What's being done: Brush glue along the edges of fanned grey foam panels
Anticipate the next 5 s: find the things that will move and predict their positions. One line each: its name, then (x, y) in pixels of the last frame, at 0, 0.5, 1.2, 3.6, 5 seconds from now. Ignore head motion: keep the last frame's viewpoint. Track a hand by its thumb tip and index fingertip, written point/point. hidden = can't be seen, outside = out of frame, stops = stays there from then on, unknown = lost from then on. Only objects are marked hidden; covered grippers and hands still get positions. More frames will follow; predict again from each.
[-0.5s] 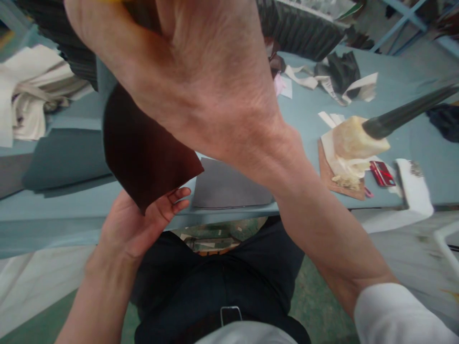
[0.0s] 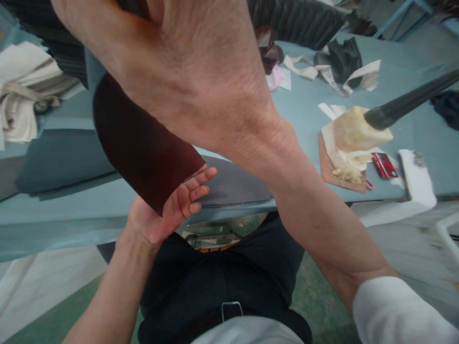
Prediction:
yellow-handled glue brush: hidden (190, 61) (232, 116) (198, 112) (286, 175)
grey leather piece with dark red reverse: (140, 139) (163, 141) (181, 159) (164, 162) (231, 179)

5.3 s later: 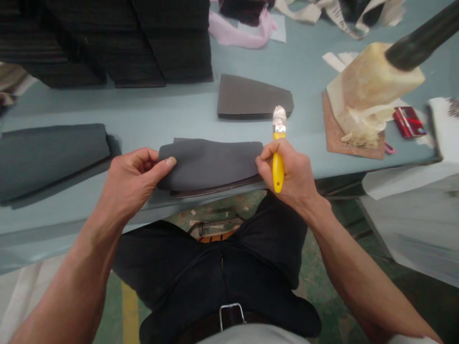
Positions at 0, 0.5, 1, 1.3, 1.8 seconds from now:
left hand: (176, 162)/(165, 171) (180, 165)/(163, 182) (183, 166)/(166, 182) (187, 166)/(170, 182) (187, 168)/(170, 183)
right hand: (261, 163)/(264, 163) (257, 166)/(266, 166) (261, 165)/(271, 167) stops

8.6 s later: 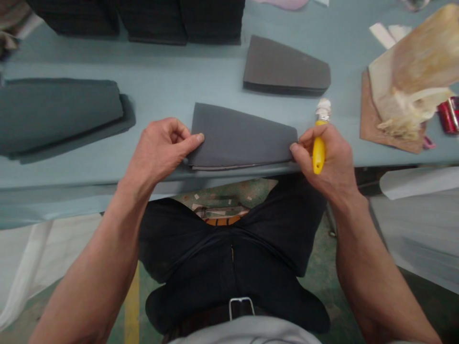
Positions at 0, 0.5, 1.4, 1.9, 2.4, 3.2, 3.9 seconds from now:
left hand: (202, 138)/(189, 147) (202, 134)/(188, 147) (203, 135)/(189, 146) (203, 134)/(189, 146) (203, 132)/(189, 146) (195, 133)/(187, 146) (193, 135)/(186, 146)

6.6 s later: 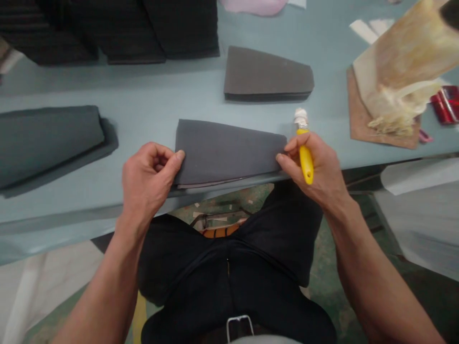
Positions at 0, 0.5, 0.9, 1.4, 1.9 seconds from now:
yellow-handled glue brush: (304, 146) (305, 147) (307, 145) (311, 144) (316, 149)
right hand: (277, 160)/(285, 152) (278, 159)/(287, 152) (278, 158)/(287, 152) (282, 155)/(291, 153) (286, 155)/(292, 152)

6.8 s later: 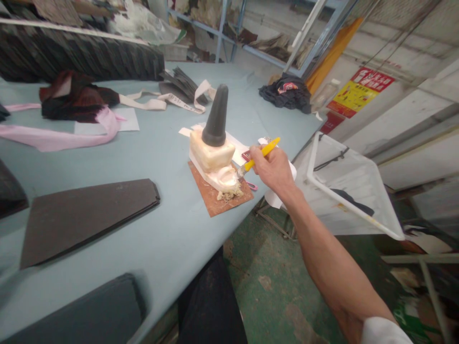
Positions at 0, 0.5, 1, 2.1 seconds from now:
yellow-handled glue brush: (257, 158) (260, 160) (237, 167) (53, 164)
right hand: (251, 147)/(251, 164) (256, 148)/(254, 165) (228, 144)/(231, 163) (10, 153)/(66, 166)

